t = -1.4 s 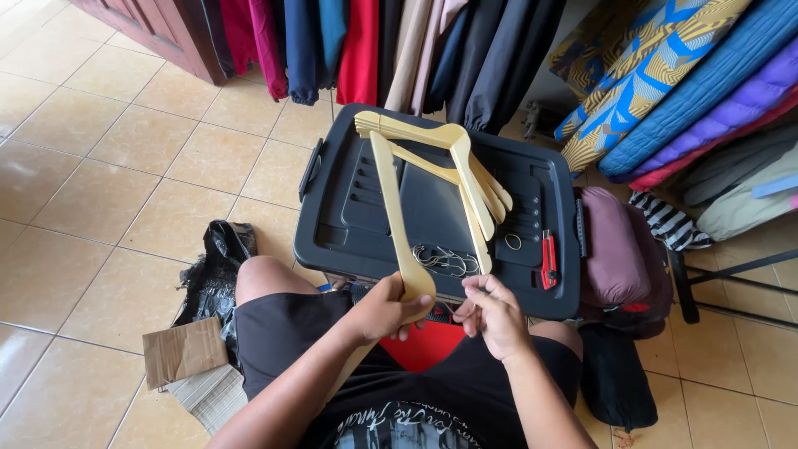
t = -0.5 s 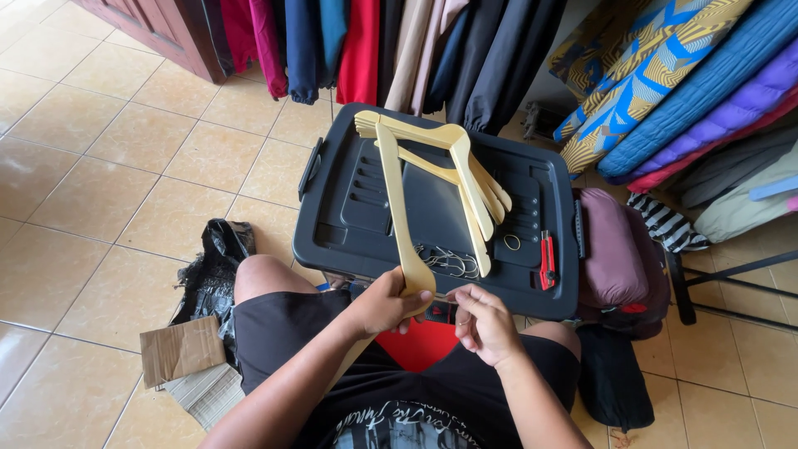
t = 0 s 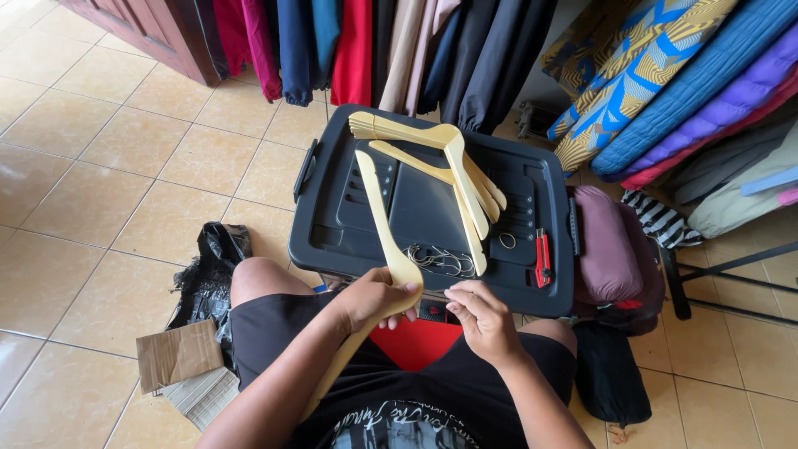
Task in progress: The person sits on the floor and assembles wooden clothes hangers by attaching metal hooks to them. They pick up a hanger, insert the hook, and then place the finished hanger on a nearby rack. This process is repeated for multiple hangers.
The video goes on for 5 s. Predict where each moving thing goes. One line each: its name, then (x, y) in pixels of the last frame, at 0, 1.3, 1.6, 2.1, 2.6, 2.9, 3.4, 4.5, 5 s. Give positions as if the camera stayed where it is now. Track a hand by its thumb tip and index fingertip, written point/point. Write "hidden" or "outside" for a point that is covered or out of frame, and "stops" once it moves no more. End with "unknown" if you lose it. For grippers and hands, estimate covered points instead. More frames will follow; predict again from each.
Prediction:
left hand: (415, 286)/(413, 291) (419, 283)/(414, 286) (423, 290)/(419, 287) (418, 282)/(414, 282) (428, 297)/(426, 292) (418, 283)/(415, 282) (423, 293)/(421, 286) (425, 300)/(423, 294) (417, 286)/(412, 290)
right hand: (448, 302)/(441, 291) (447, 297)/(452, 282) (458, 285)/(457, 294) (447, 313)/(443, 284) (462, 281)/(459, 279) (453, 293)/(455, 274) (453, 289)/(449, 296) (461, 286)/(457, 288) (446, 301)/(448, 288)

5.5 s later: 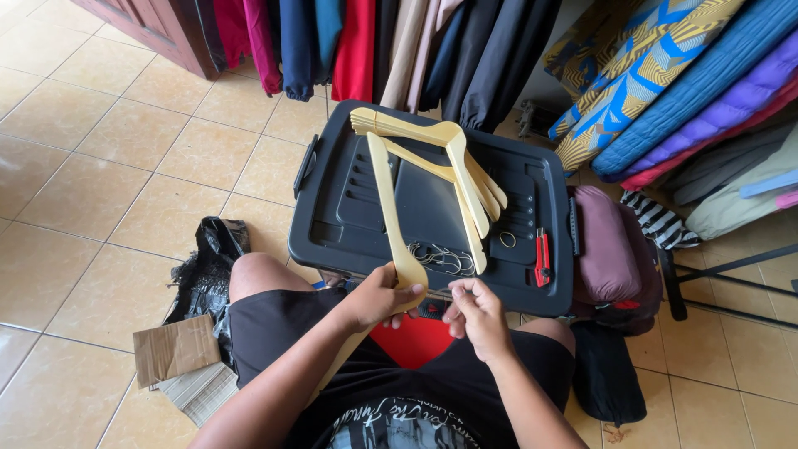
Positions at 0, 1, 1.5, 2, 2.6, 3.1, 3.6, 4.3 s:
wooden hanger: (408, 271) (408, 270) (408, 268) (405, 263) (407, 261) (425, 275) (411, 265) (410, 263)
left hand: (421, 287)/(415, 286) (421, 287)/(416, 285) (421, 286)/(415, 283) (418, 278)/(414, 277) (421, 274)/(415, 275) (436, 297)/(433, 289) (424, 281)/(418, 283) (423, 279)/(419, 278)
right hand: (455, 288)/(450, 288) (456, 292)/(457, 276) (446, 293)/(454, 276) (445, 300)/(453, 271) (438, 299)/(439, 277) (457, 281)/(446, 325) (445, 299)/(455, 279) (471, 287)/(458, 277)

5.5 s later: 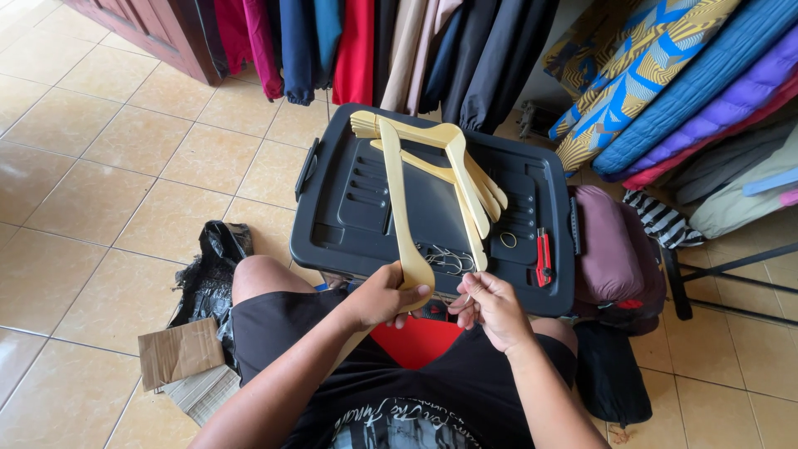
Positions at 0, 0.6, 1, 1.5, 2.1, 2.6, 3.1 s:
wooden hanger: (415, 271) (416, 276) (412, 271) (409, 264) (414, 267) (417, 265) (415, 205)
left hand: (427, 289)/(424, 285) (427, 294)/(422, 296) (424, 287)/(421, 290) (420, 279)/(419, 282) (426, 285)/(424, 283) (428, 283)/(426, 279) (428, 208)/(431, 216)
right hand: (469, 274)/(462, 289) (448, 297)/(458, 290) (445, 300)/(452, 297) (464, 293)/(452, 273) (464, 280)/(456, 294) (469, 276)/(458, 277) (415, 330)/(403, 310)

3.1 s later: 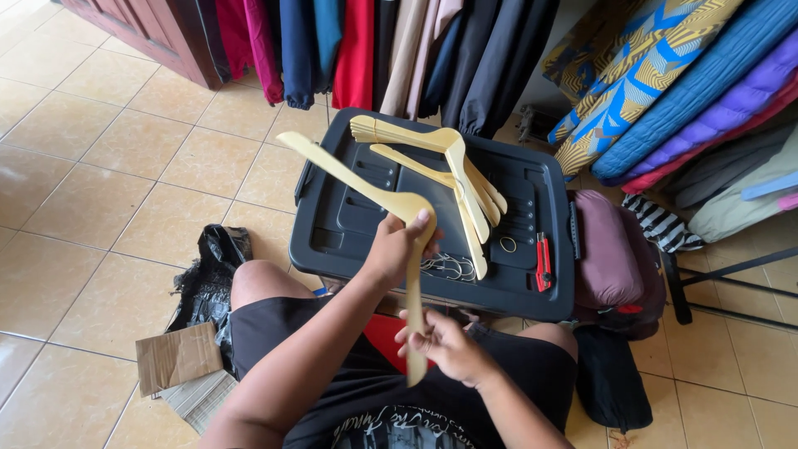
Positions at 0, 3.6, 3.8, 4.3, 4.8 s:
wooden hanger: (410, 211) outside outside hidden hidden
wooden hanger: (454, 143) (454, 143) (454, 143) (483, 152) (480, 136)
left hand: (424, 213)/(427, 220) (410, 238)/(397, 222) (419, 215)/(405, 194) (434, 209)/(419, 191) (411, 223)/(402, 199)
right hand: (411, 335)/(399, 315) (589, 12)/outside (526, 113)/(529, 107) (493, 219)/(504, 209) (489, 203)/(500, 205)

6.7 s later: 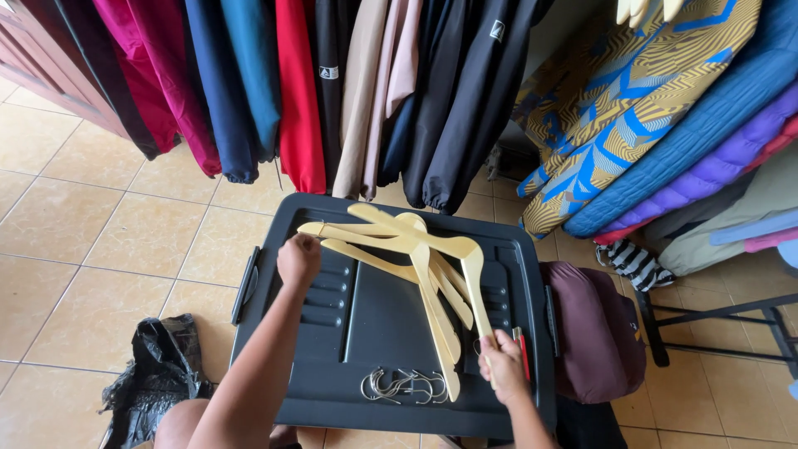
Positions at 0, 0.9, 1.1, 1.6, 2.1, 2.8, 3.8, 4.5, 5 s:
wooden hanger: (468, 252) (355, 408) (363, 436) outside outside outside outside outside outside
metal hanger hook: hidden (429, 383) (431, 381) (438, 391) (461, 438) outside outside outside outside
left hand: (312, 245)/(315, 246) (377, 405)/(375, 406) (383, 433)/(379, 431) outside outside outside outside outside outside
right hand: (482, 339)/(481, 342) (430, 395)/(436, 380) (434, 389)/(436, 380) (445, 402)/(443, 395) (463, 436)/(463, 430) outside outside outside outside

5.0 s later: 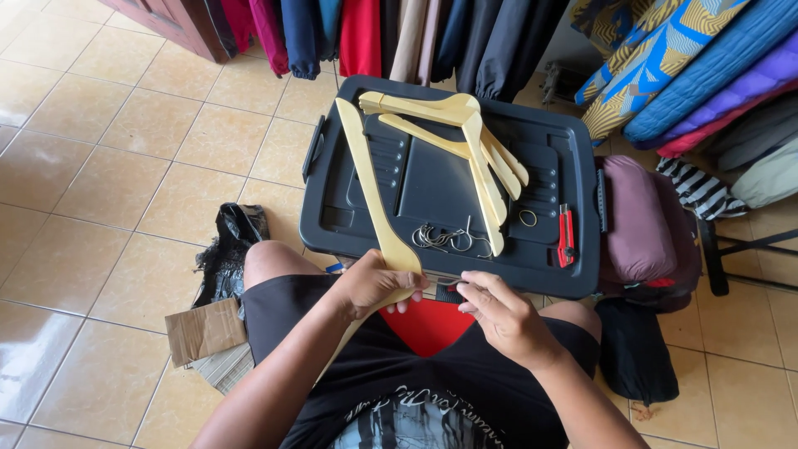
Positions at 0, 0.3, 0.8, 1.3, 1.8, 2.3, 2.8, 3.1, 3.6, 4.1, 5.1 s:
wooden hanger: (399, 256) (402, 262) (401, 259) (405, 258) (405, 259) (400, 259) (411, 268) (404, 264) (410, 269) (400, 257) (404, 261)
metal hanger hook: (453, 284) (458, 294) (457, 292) (467, 282) (464, 281) (461, 283) (466, 298) (464, 292) (460, 292) (457, 279) (458, 291)
left hand: (429, 284)/(424, 284) (432, 292)/(428, 289) (431, 287)/(427, 285) (423, 272)/(423, 278) (423, 271)/(422, 279) (419, 270)/(418, 280) (427, 284)/(427, 292) (422, 276)/(420, 286) (426, 284)/(425, 293) (419, 269)/(418, 281) (424, 275)/(422, 286)
right hand: (460, 305)/(452, 287) (477, 280)/(467, 271) (465, 298)/(470, 268) (480, 283)/(471, 279) (480, 281)/(472, 280) (466, 302)/(472, 273) (489, 273)/(479, 304) (469, 303)/(479, 263) (476, 284)/(472, 316) (463, 303)/(463, 273) (460, 298)/(471, 266)

